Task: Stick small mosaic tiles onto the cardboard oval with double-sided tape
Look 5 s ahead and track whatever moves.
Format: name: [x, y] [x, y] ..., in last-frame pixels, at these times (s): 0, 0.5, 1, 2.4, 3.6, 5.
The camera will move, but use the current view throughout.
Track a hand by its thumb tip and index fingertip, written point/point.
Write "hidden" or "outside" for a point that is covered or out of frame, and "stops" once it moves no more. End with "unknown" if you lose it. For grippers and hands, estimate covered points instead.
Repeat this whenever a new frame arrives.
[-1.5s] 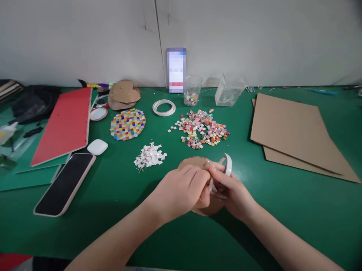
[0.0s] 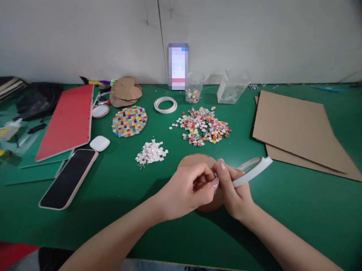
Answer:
white double-sided tape roll: [250, 171] [250, 171] [247, 171] [240, 170] [236, 168] [231, 166]
white tape backing scrap: hidden hidden hidden hidden [211, 173] [182, 152]
left hand: [214, 184]/[210, 188] [208, 186]/[208, 190] [210, 183]/[210, 190] [206, 184]/[204, 187] [205, 183]/[202, 188] [182, 156]/[182, 163]
right hand: [217, 164]/[218, 185] [216, 164]/[216, 186] [218, 165]/[218, 188] [213, 166]/[213, 186] [212, 164]/[214, 185] [216, 162]/[211, 181]

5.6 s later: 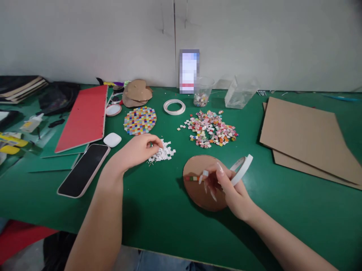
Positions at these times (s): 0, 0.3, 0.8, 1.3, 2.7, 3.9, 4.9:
white double-sided tape roll: [240, 170] [237, 171] [238, 167] [239, 167] [230, 164] stops
small whitish mosaic tile: [205, 173] [202, 174] [209, 167] [189, 170] hidden hidden hidden
left hand: [160, 147]/[163, 149] [166, 137]/[163, 148] [205, 165]/[201, 175] [185, 162]/[180, 175] [182, 172]/[180, 180] [187, 173]/[182, 175] [188, 177]/[180, 179]
right hand: [217, 167]/[204, 181] [213, 169]/[201, 184] [218, 166]/[211, 185] [213, 160]/[205, 171] [208, 160]/[204, 174] [208, 158]/[206, 173] [207, 157]/[206, 174]

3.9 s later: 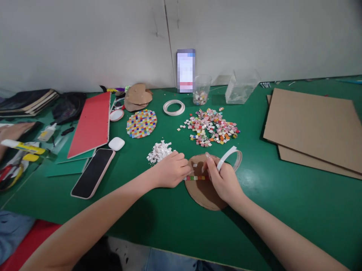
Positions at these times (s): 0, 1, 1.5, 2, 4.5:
white double-sided tape roll: [230, 160] [230, 161] [231, 161] [243, 164] hidden
left hand: [188, 172]/[183, 175] [189, 177]/[181, 179] [187, 181]/[183, 182] [200, 167]/[187, 164] [180, 106]/[178, 131]
right hand: [207, 157]/[206, 172] [206, 157]/[206, 173] [207, 156]/[207, 171] [220, 154]/[213, 172] unknown

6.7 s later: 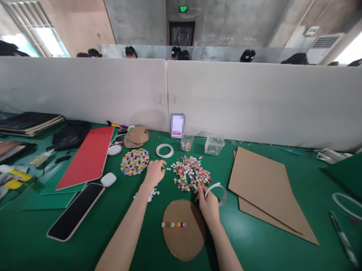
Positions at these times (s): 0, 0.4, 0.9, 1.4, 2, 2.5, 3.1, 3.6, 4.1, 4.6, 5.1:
white double-sided tape roll: [216, 195] [215, 195] [216, 194] [212, 194] [200, 199] [201, 205] [199, 208] [195, 202] [205, 209] [204, 212] [207, 210]
left hand: [163, 169]/[166, 165] [169, 171]/[168, 172] [171, 174]/[165, 178] [166, 179]/[164, 197] [185, 198]/[186, 207] [186, 203]/[185, 211] [184, 204]/[186, 211] [186, 206]/[188, 211] [187, 206]/[190, 208] [185, 206]/[189, 210] [186, 206]/[190, 213]
right hand: [199, 186]/[196, 194] [199, 185]/[197, 193] [200, 184]/[197, 193] [199, 188]/[195, 200] [186, 197]/[179, 202] [189, 205]/[180, 201] [186, 212]/[178, 207] [192, 201]/[184, 200] [191, 206]/[184, 204] [187, 211]/[182, 208] [194, 207]/[189, 215]

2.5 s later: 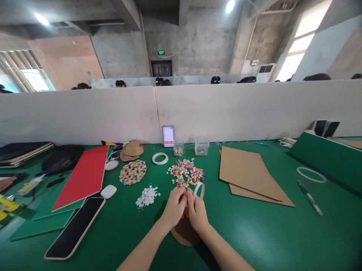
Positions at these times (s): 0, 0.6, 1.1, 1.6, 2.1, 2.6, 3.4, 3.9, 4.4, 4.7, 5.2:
right hand: [188, 193]/[181, 194] [187, 196]/[180, 200] [191, 189]/[185, 194] [190, 194]/[185, 198] [188, 196]/[183, 200] [193, 191]/[190, 203] [189, 193]/[185, 203] [190, 190]/[188, 201] [193, 188]/[190, 200] [193, 190]/[190, 202] [191, 193]/[187, 203]

